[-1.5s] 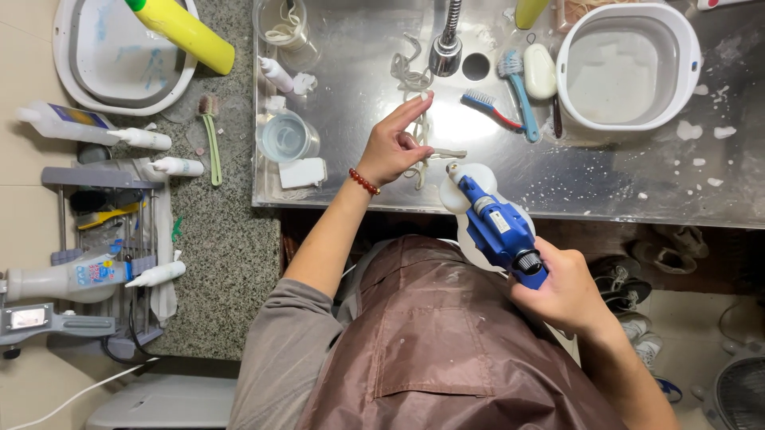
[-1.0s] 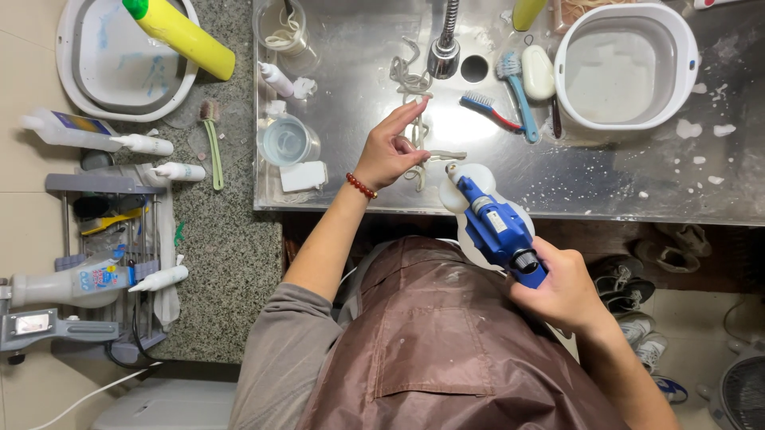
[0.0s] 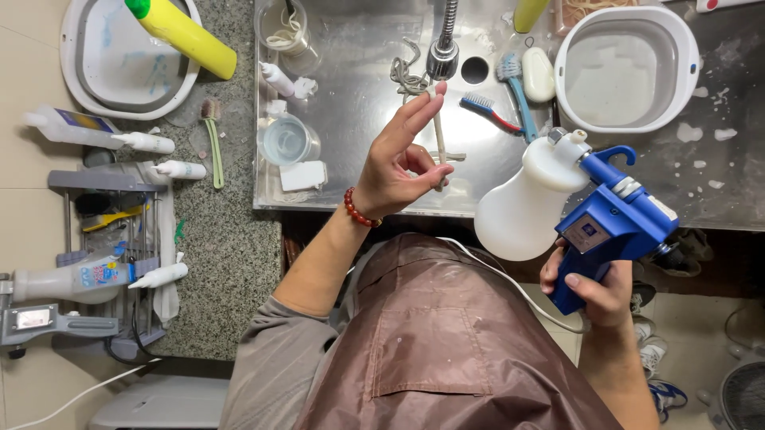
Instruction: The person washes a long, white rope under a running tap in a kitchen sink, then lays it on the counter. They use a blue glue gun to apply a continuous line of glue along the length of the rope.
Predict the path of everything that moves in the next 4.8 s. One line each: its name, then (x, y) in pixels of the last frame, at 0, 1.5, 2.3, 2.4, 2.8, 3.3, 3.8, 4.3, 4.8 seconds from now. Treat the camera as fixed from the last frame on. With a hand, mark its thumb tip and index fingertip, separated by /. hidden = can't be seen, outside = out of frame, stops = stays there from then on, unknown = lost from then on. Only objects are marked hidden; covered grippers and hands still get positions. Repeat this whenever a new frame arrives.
blue spray gun with white bottle: (586, 213) (551, 217) (528, 221) (524, 221) (505, 221) (494, 221) stops
long white rope (shoelace): (440, 143) (437, 151) (420, 146) (423, 149) (422, 149) (421, 148) (420, 146) stops
left hand: (447, 171)/(442, 95) (437, 167)/(426, 102) (422, 136)/(419, 90) (420, 137)/(416, 101) (425, 158)/(420, 103) (425, 160)/(427, 103) (425, 160)/(425, 102) (419, 156)/(417, 99) (416, 153)/(415, 97)
right hand: (568, 276)/(562, 239) (543, 282)/(536, 252) (528, 288)/(522, 277) (525, 287)/(518, 277) (515, 285)/(510, 268) (507, 280)/(503, 268) (508, 279)/(508, 266) (511, 283)/(509, 263) (514, 283)/(507, 266)

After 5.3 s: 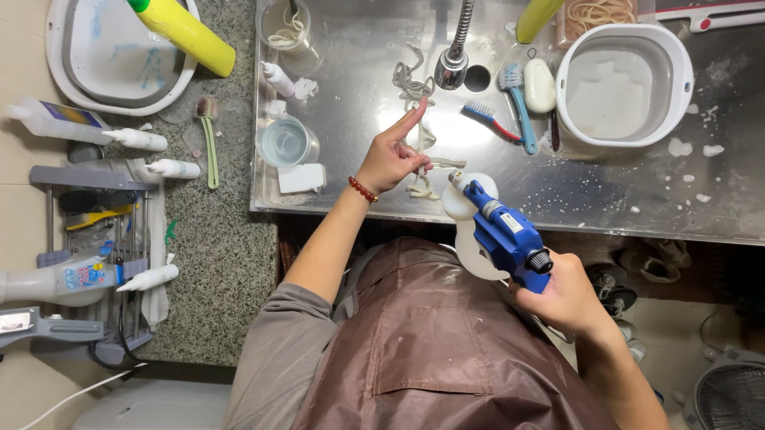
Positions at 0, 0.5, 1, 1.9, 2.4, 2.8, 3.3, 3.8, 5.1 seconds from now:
blue spray gun with white bottle: (498, 232) (522, 229) (528, 235) (524, 234) (501, 230) (501, 232) (501, 228) (500, 230) (518, 231)
left hand: (425, 160)/(425, 101) (430, 174)/(424, 113) (424, 160)/(433, 129) (436, 159)/(434, 107) (437, 167)/(435, 102) (437, 167)/(434, 101) (437, 171)/(437, 104) (438, 173)/(438, 106) (423, 157)/(428, 108)
right hand: (519, 290)/(515, 272) (530, 287)/(526, 278) (535, 294)/(530, 273) (532, 294)/(527, 278) (516, 291)/(512, 280) (516, 291)/(511, 273) (516, 288)/(513, 274) (519, 289)/(512, 271) (526, 291)/(522, 280)

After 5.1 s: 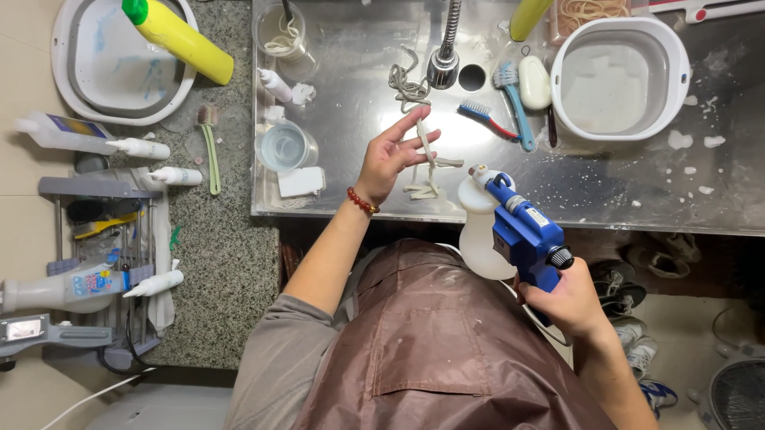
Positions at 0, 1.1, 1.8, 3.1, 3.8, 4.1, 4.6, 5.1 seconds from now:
blue spray gun with white bottle: (515, 229) (512, 229) (505, 228) (496, 227) (497, 225) (494, 227) (500, 224) (516, 227)
long white rope (shoelace): (428, 153) (423, 157) (430, 154) (428, 153) (427, 153) (427, 152) (426, 151) (418, 169)
left hand: (418, 158)/(422, 109) (422, 147)/(428, 125) (431, 167)/(429, 110) (428, 168)/(433, 107) (428, 170)/(433, 108) (426, 167)/(430, 107) (426, 168)/(428, 107) (428, 157)/(434, 123)
right hand: (524, 289)/(520, 278) (522, 287)/(516, 271) (517, 286)/(513, 279) (516, 284)/(511, 266) (515, 281)/(510, 264) (515, 282)/(508, 260) (516, 284)/(511, 270) (526, 285)/(523, 271)

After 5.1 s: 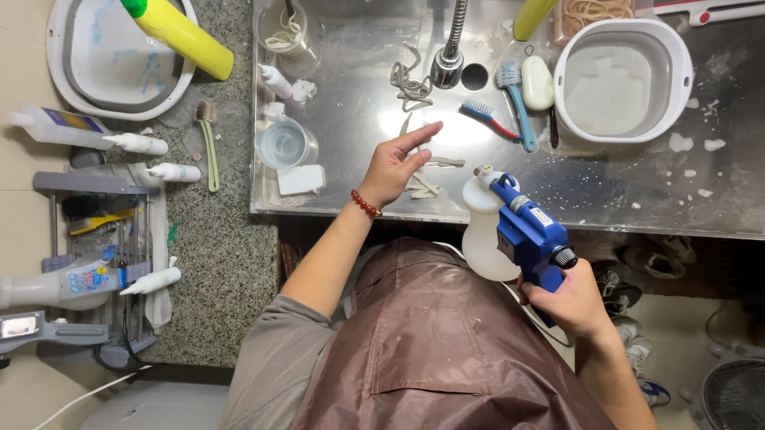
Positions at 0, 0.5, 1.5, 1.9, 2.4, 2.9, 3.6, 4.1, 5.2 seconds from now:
blue spray gun with white bottle: (519, 231) (517, 236) (503, 234) (501, 232) (507, 247) (502, 241) (492, 244) (493, 243) (516, 231)
long white rope (shoelace): (422, 171) (433, 154) (431, 156) (429, 156) (416, 159) stops
left hand: (432, 158)/(438, 125) (442, 166)/(433, 103) (431, 173)/(431, 106) (430, 172)/(430, 106) (414, 146)/(415, 85) (410, 147)/(407, 90) (416, 153)/(415, 93) (418, 157)/(418, 94) (415, 153)/(432, 130)
right hand: (528, 289)/(525, 275) (527, 295)/(523, 282) (518, 295)/(513, 282) (512, 289)/(511, 280) (521, 307)/(518, 282) (520, 300)/(518, 275) (517, 304)/(511, 279) (517, 302)/(511, 273) (525, 290)/(529, 273)

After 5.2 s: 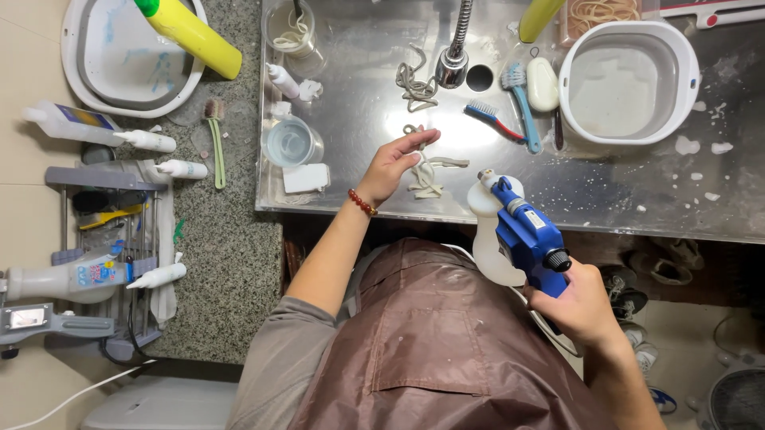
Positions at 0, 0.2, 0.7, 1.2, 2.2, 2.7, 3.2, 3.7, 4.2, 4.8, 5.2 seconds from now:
blue spray gun with white bottle: (519, 233) (519, 232) (519, 235) (513, 234) (512, 234) (511, 234) (495, 234) stops
left hand: (418, 156)/(435, 133) (412, 156)/(431, 131) (420, 164)/(409, 125) (417, 165)/(413, 133) (423, 164)/(431, 140) (427, 162)/(429, 113) (425, 162)/(426, 102) stops
right hand: (528, 291)/(531, 275) (528, 291)/(530, 276) (526, 293)/(527, 276) (522, 290)/(524, 272) (525, 291)/(526, 279) (527, 296)/(522, 284) (515, 294)/(511, 272) stops

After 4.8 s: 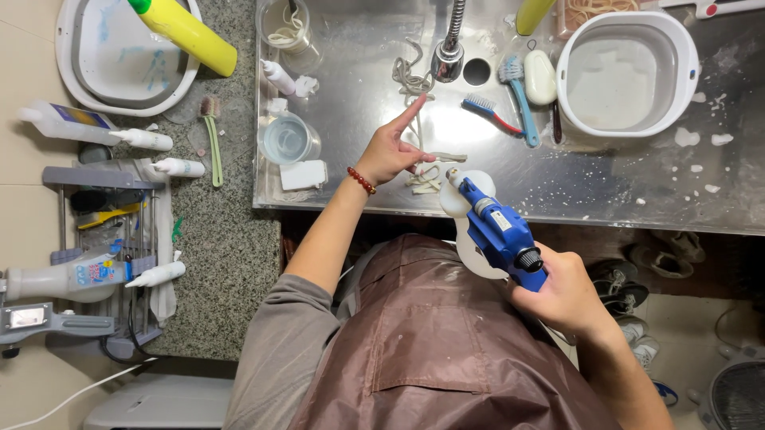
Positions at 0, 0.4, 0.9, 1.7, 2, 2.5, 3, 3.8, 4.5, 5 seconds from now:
blue spray gun with white bottle: (493, 228) (495, 228) (494, 230) (489, 228) (490, 225) (532, 221) (530, 223) (502, 226) (483, 227) (474, 231)
left hand: (420, 154)/(421, 95) (420, 154)/(420, 94) (421, 153)/(421, 91) (421, 157)/(418, 95) (420, 159)/(419, 98) (409, 156)/(412, 101) (405, 128)/(406, 94) (413, 159)/(413, 95) (408, 140)/(412, 82) (408, 142)/(410, 85)
right hand: (517, 288)/(508, 261) (518, 286)/(509, 260) (514, 286)/(506, 261) (514, 287)/(505, 258) (515, 283)/(507, 258) (536, 278)/(534, 264) (532, 283)/(531, 272) (516, 285)/(517, 273) (507, 287)/(503, 263) (500, 286)/(499, 263)

